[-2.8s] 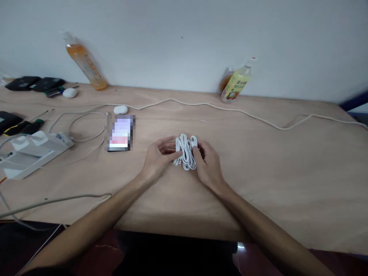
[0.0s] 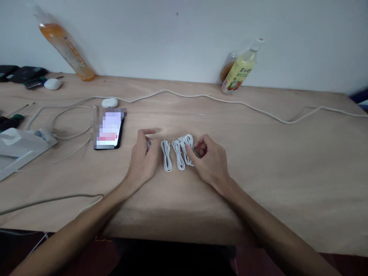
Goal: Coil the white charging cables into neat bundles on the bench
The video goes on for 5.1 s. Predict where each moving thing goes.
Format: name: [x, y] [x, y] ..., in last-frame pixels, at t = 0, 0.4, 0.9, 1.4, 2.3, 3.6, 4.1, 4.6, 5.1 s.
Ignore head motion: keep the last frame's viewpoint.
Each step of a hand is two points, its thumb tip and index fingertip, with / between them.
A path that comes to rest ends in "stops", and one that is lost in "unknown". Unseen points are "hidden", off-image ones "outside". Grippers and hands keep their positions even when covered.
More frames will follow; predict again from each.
bunch of coiled white cables: [183, 151] [186, 152] [186, 152] [182, 149] [179, 150] [184, 151] [171, 144] [159, 137] [158, 135]
coiled white charging cable: [149, 143] [162, 147] [178, 152] hidden hidden hidden hidden hidden hidden
left hand: [158, 141]/[155, 134] [162, 137]/[164, 127] [184, 149]/[184, 136] [164, 142]/[159, 138] [171, 144]/[162, 136] [176, 147]/[175, 147] [161, 139]/[163, 139] [150, 129]/[149, 132] [149, 129]/[147, 129]
right hand: [187, 146]/[196, 150] [194, 145]/[194, 150] [176, 161]/[180, 165] [178, 150]/[184, 158] [184, 148]/[182, 149] [198, 144]/[194, 144] [181, 147]/[173, 141] [166, 141]/[159, 136] [167, 142]/[161, 135]

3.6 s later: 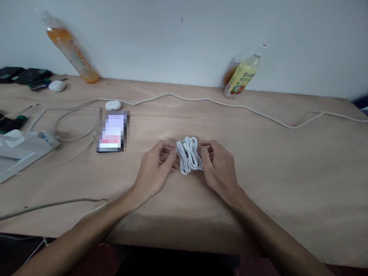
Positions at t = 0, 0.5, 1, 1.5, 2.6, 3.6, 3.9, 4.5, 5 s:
bunch of coiled white cables: [189, 155] [175, 147] [163, 139] [161, 138] [160, 138] [165, 142] [163, 139] stops
left hand: [180, 150]/[179, 150] [165, 142]/[166, 142] [154, 131]/[153, 135] [152, 132]/[151, 132] [192, 175]/[185, 186] [156, 139]/[156, 132] [151, 137]/[151, 132] [156, 138]/[154, 132] [172, 149]/[176, 150]
right hand: [203, 147]/[197, 147] [185, 151]/[176, 144] [169, 144]/[162, 138] [171, 145]/[164, 138] [169, 148]/[170, 150] [190, 147]/[189, 147] [173, 144]/[170, 145] [190, 145]/[196, 144] [190, 148]/[194, 152]

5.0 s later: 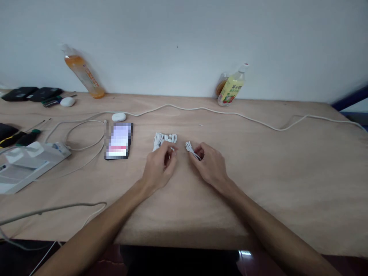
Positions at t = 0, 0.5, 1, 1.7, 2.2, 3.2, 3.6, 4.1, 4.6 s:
left hand: [174, 153]/[178, 154] [188, 166]/[186, 173] [183, 161]/[179, 171] [167, 148]/[156, 133] [167, 147]/[158, 136] [187, 153]/[185, 137] [193, 158]/[188, 137] [196, 164]/[190, 165] [200, 164]/[197, 169]
right hand: [190, 153]/[194, 156] [189, 151]/[191, 152] [188, 152]/[190, 154] [186, 146]/[177, 143] [187, 144]/[174, 143] [189, 146]/[188, 153] [193, 144]/[185, 149] [197, 139]/[185, 147] [198, 139]/[188, 151]

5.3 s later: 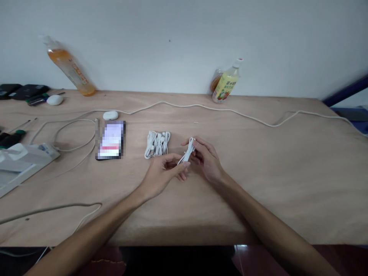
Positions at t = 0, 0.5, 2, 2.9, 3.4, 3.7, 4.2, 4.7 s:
coiled white charging cable: [187, 153] [181, 151] [178, 149] stops
left hand: [196, 164]/[189, 168] [188, 155]/[187, 163] [183, 157]/[172, 148] [181, 154]/[175, 141] [181, 154]/[176, 139] [183, 154]/[179, 142] [185, 157]/[181, 144] [184, 157]/[177, 146]
right hand: [190, 140]/[183, 148] [189, 141]/[184, 147] [182, 153]/[183, 157] [186, 151]/[182, 153] [186, 149]/[181, 152] [187, 148]/[183, 150] [181, 151]/[184, 156] [181, 151]/[186, 153]

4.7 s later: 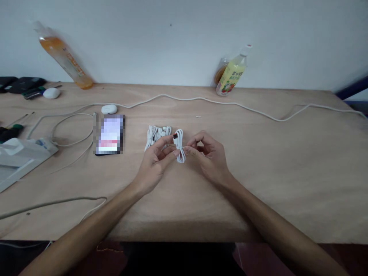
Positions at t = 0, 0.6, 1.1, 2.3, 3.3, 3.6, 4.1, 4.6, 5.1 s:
coiled white charging cable: [179, 146] [180, 146] [179, 147] [180, 150] [177, 145] [179, 146] [181, 150] [182, 151] [183, 153]
right hand: [181, 147]/[187, 149] [182, 147]/[182, 146] [187, 148]/[184, 154] [192, 149]/[183, 154] [181, 148]/[182, 151] [182, 146]/[185, 150] [185, 151]/[187, 154] stops

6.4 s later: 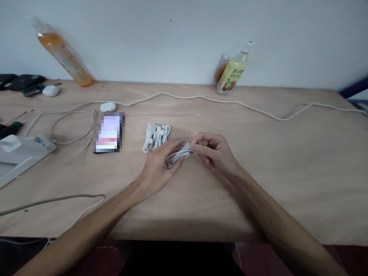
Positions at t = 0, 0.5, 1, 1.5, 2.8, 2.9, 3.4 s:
white twist tie: [189, 146] [185, 148] [183, 146] [181, 148] stops
left hand: [183, 157]/[187, 144] [183, 153]/[184, 153] [173, 149]/[178, 150] [176, 153]/[183, 152] [176, 149]/[178, 154] stops
right hand: [188, 146]/[190, 150] [183, 148]/[187, 152] [186, 143]/[191, 149] [180, 148]/[184, 155] [183, 148]/[180, 155] stops

